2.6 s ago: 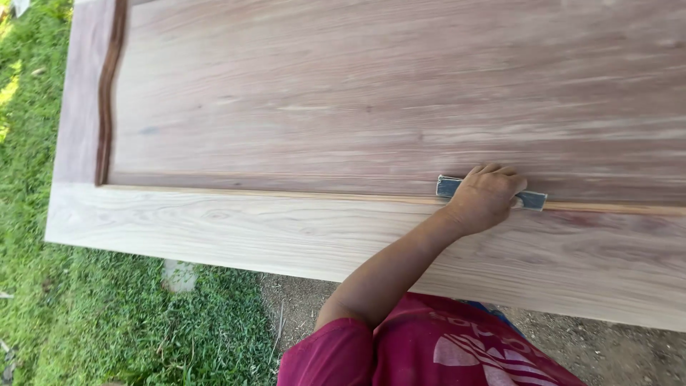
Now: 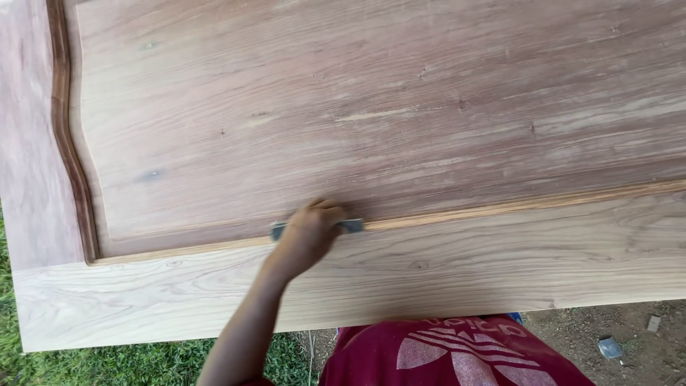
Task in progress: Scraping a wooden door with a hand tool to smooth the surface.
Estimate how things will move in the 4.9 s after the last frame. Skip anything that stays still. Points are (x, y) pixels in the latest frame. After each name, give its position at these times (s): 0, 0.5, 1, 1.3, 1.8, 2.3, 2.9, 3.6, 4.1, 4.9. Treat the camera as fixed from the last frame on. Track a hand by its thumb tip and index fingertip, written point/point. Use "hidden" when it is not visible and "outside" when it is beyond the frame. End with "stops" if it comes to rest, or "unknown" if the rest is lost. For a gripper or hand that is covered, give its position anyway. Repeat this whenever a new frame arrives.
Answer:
dark folded sandpaper strip: (317, 227) (298, 234) (363, 220) (471, 204) (668, 172) outside outside outside outside (635, 180)
left hand: (344, 227)/(341, 227) (326, 230)/(324, 227) (388, 220)/(393, 213) (495, 206)/(499, 199) outside outside outside outside outside (666, 182)/(667, 176)

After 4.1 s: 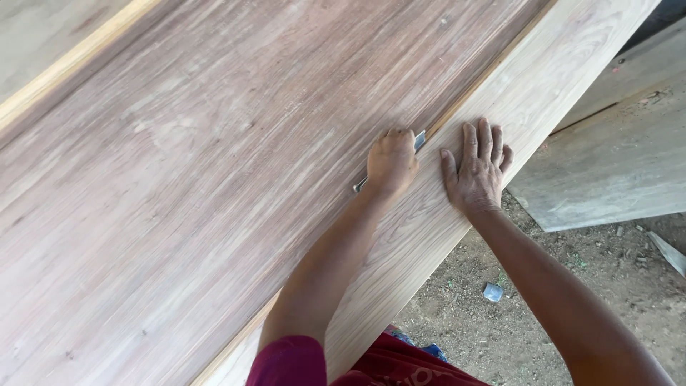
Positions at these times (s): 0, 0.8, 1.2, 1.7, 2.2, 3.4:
dark folded sandpaper strip: (390, 162) (261, 303) (307, 260) (222, 351) outside (224, 331)
left hand: (410, 152)/(406, 145) (285, 286)/(282, 283) (325, 249)/(322, 240) (234, 333)/(238, 323) outside (237, 311)/(242, 306)

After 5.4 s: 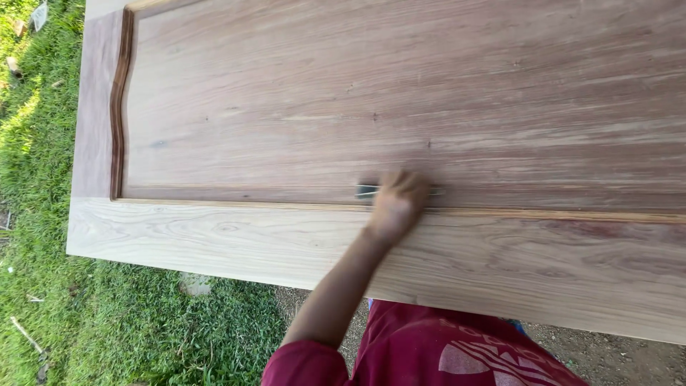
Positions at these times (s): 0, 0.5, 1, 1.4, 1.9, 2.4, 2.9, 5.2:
dark folded sandpaper strip: (400, 192) (319, 194) (175, 191) (277, 188) (311, 187) (290, 191) (469, 196) (319, 194)
left hand: (415, 192)/(422, 192) (333, 195)/(340, 190) (196, 190)/(195, 190) (291, 189)/(299, 187) (325, 190)/(337, 182) (310, 194)/(311, 189) (493, 205)/(494, 197) (329, 194)/(329, 191)

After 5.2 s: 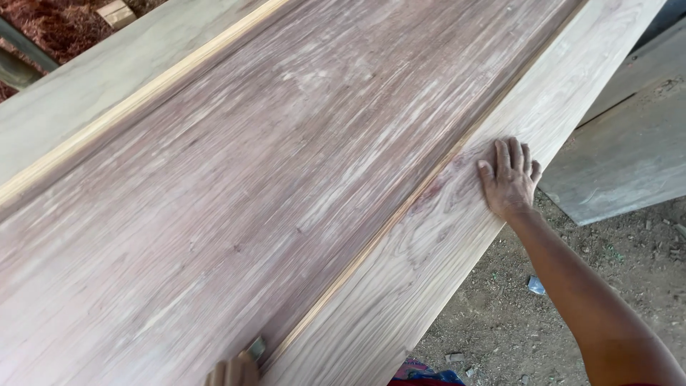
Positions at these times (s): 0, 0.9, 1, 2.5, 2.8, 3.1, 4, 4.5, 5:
dark folded sandpaper strip: (244, 359) (443, 141) (455, 127) outside outside (219, 381) (409, 171) (434, 153) (354, 242)
left hand: (254, 349)/(252, 346) (453, 133)/(451, 130) (463, 122)/(460, 118) outside outside (231, 365)/(235, 365) (424, 160)/(425, 155) (440, 136)/(439, 137) (367, 229)/(365, 223)

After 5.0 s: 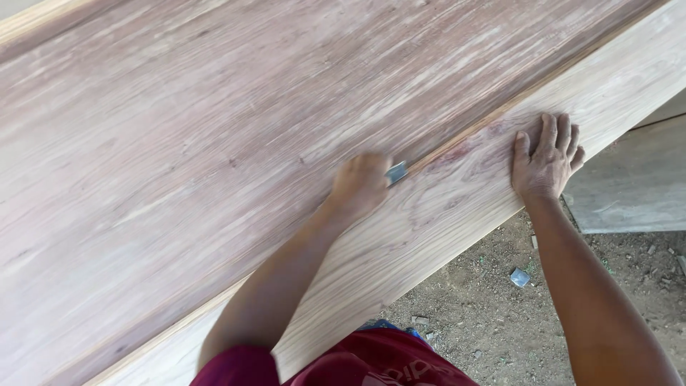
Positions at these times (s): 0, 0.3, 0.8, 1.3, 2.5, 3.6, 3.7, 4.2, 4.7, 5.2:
dark folded sandpaper strip: (367, 190) (250, 265) (95, 371) (178, 315) (451, 129) (258, 258) (259, 255) (265, 250) (259, 248) (282, 230)
left hand: (384, 179)/(383, 173) (270, 254)/(271, 249) (125, 353)/(128, 350) (201, 297)/(204, 301) (478, 121)/(474, 114) (282, 245)/(280, 243) (281, 245)/(278, 239) (249, 267)/(243, 252) (121, 329)/(97, 307) outside
right hand: (520, 131)/(549, 113) (522, 128)/(549, 112) (529, 129)/(552, 112) (530, 129)/(556, 112) (524, 130)/(552, 112) (503, 139)/(524, 116) (441, 156)/(445, 130) (281, 249)/(260, 239) (265, 254)/(256, 248) (284, 239)/(280, 229)

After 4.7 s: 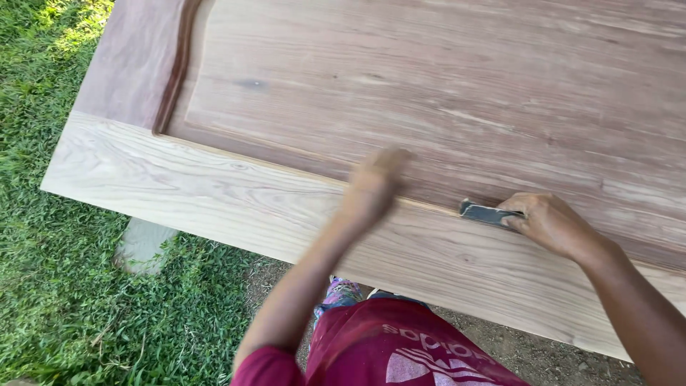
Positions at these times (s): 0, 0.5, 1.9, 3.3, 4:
dark folded sandpaper strip: (502, 218) (509, 221) (272, 159) (206, 145) (357, 182)
left hand: (397, 181)/(406, 156) (105, 150)/(72, 152) (128, 145)/(84, 142) (132, 145)/(88, 142) (126, 145)/(85, 141)
right hand: (505, 226)/(495, 216) (505, 228)/(503, 218) (260, 159)/(261, 149) (190, 135)/(200, 140) (349, 188)/(346, 182)

